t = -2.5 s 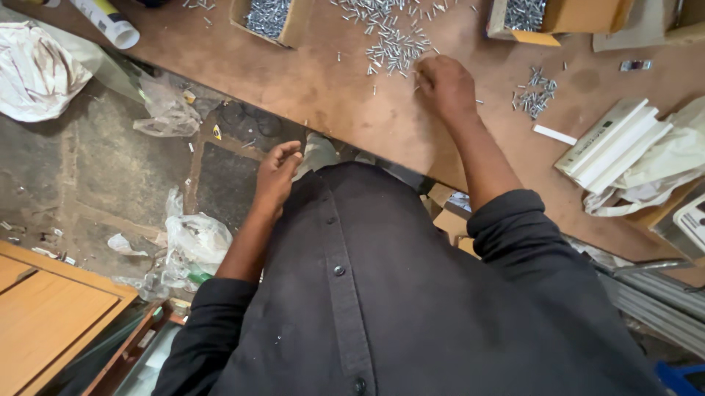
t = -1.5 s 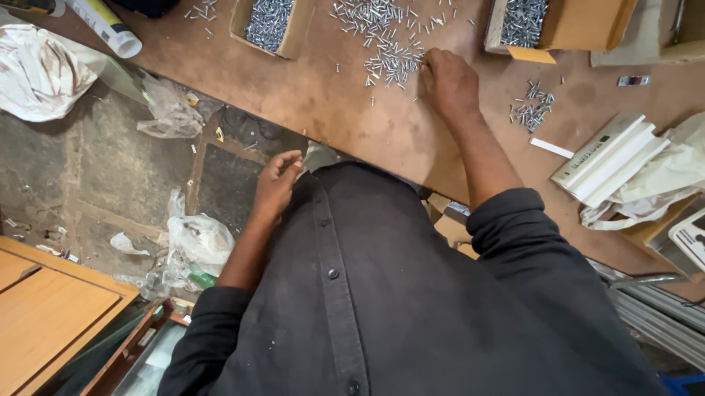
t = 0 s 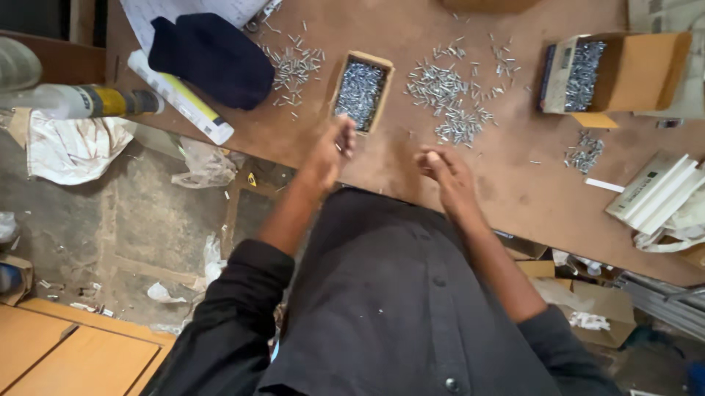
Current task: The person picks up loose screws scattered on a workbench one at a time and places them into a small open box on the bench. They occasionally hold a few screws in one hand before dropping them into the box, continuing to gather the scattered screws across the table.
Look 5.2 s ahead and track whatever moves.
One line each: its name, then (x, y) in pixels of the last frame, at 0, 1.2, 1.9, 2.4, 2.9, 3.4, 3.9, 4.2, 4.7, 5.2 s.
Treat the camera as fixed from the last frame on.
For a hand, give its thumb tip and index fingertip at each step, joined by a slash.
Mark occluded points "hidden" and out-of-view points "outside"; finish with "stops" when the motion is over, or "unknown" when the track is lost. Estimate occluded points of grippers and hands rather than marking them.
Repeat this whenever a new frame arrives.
small handful of silver screws: hidden hidden hidden hidden hidden hidden (416, 44) (421, 45) (430, 48) (400, 63)
left hand: (344, 115)/(351, 125) (405, 64)/(404, 60) (411, 63)/(415, 61) (417, 68)/(423, 67) (420, 70)/(425, 72) (418, 83)/(425, 76) (440, 29)/(438, 34) (429, 62)/(432, 58) (457, 46)/(453, 45) (405, 41)/(415, 41)
right hand: (433, 155)/(423, 148) (428, 205)/(426, 200) (428, 222)/(427, 218) (427, 221)/(426, 218) (428, 222)/(427, 218) (427, 223)/(426, 221) (423, 228)/(424, 227) (424, 230)/(425, 229) (424, 232)/(425, 229) (425, 224)/(427, 223)

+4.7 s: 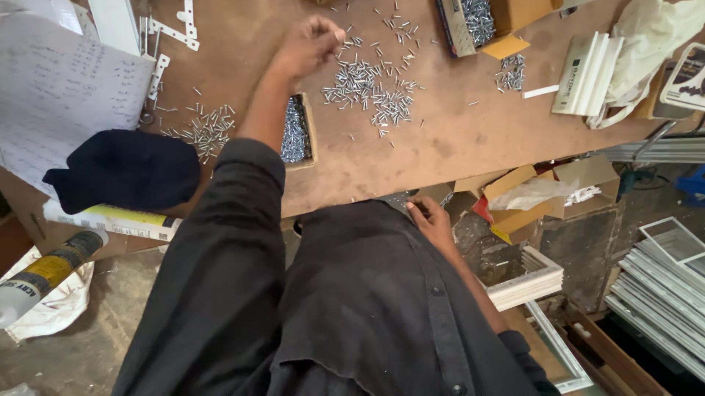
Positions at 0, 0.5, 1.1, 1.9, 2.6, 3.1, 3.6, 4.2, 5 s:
small handful of silver screws: (327, 44) (307, 73) (317, 190) (331, 251) (326, 254) (325, 251) (330, 253) stops
few silver screws: hidden hidden hidden hidden hidden (372, 17) (370, 24) (368, 32) hidden
left hand: (351, 30)/(346, 30) (301, 51)/(310, 44) (305, 175)/(313, 169) (318, 243)/(322, 232) (312, 245)/(317, 234) (313, 241)/(316, 232) (316, 242)/(319, 233) (318, 245)/(322, 235) (320, 248)/(322, 238)
right hand: (410, 206)/(410, 201) (408, 198)/(408, 196) (375, 85)/(377, 78) (347, 2)/outside (339, 22)/(334, 15) outside (339, 37)/(330, 29) (353, 7)/(350, 12) (329, 36)/(333, 29)

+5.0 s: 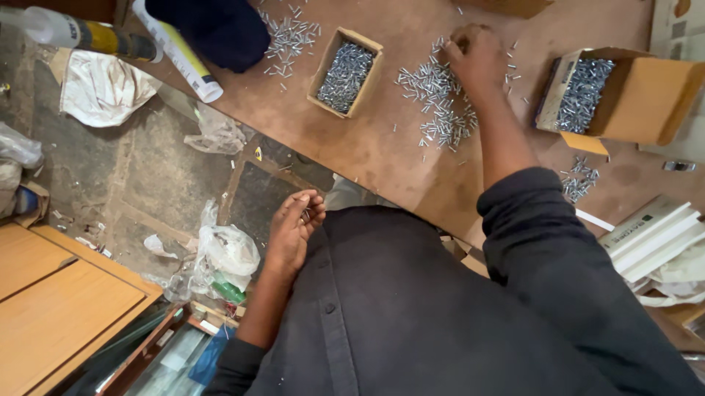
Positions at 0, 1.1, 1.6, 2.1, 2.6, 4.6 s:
small handful of silver screws: (306, 215) (336, 197) (349, 149) hidden hidden hidden
left hand: (302, 199)/(311, 194) (333, 178)/(347, 177) (348, 127)/(361, 133) outside (315, 20)/(314, 23) unknown
right hand: (446, 40)/(454, 38) (483, 90)/(439, 86) (422, 146)/(400, 141) (423, 177)/(416, 174) (399, 183)/(404, 181) (392, 220)/(394, 216)

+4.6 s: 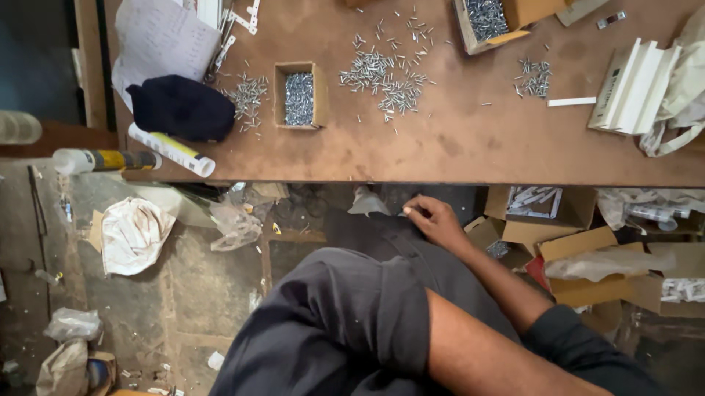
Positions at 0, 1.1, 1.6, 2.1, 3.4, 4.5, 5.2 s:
right hand: (408, 210)/(408, 207) (399, 201)/(400, 197) (456, 198)/(455, 198) (471, 187)/(469, 186) (433, 227)/(436, 227) (423, 227)/(425, 227) (415, 207)/(418, 203)

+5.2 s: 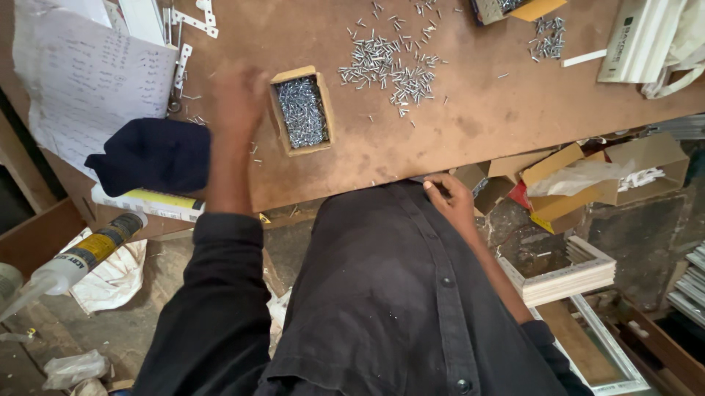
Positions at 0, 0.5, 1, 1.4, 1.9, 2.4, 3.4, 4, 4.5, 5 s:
left hand: (266, 79)/(258, 72) (358, 49)/(362, 43) (357, 48)/(361, 39) (362, 47)/(363, 40) (375, 37)/(378, 36) (376, 41)/(377, 40) (366, 36)/(368, 35) (343, 30)/(339, 25) (237, 82)/(234, 84) (334, 50)/(329, 39)
right hand: (428, 184)/(429, 179) (439, 198)/(441, 194) (436, 198)/(437, 195) (436, 198)/(438, 193) (436, 201)/(438, 196) (434, 200)/(435, 197) (423, 195)/(424, 192) (434, 198)/(435, 195) (444, 188)/(445, 184) (440, 194)/(440, 191)

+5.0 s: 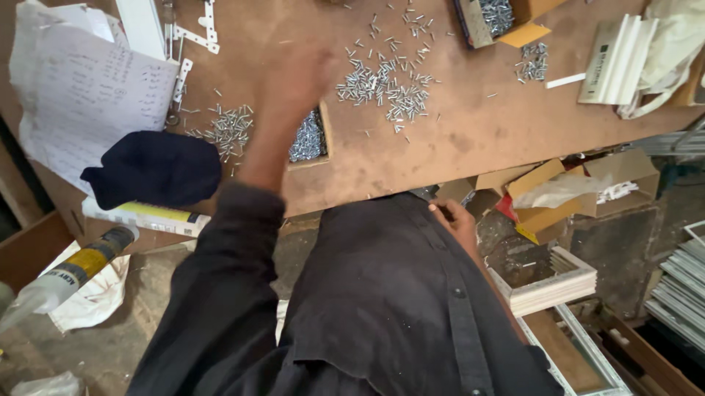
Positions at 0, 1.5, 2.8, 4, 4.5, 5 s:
left hand: (331, 67)/(326, 57) (330, 45)/(328, 40) (320, 255)/(312, 255) (318, 256)/(311, 251) (313, 255)/(306, 249) (321, 257)/(312, 253)
right hand: (432, 206)/(432, 203) (437, 214)/(436, 211) (411, 174)/(411, 172) (422, 111)/(426, 106) (482, 11)/(487, 10) (401, 119)/(406, 111)

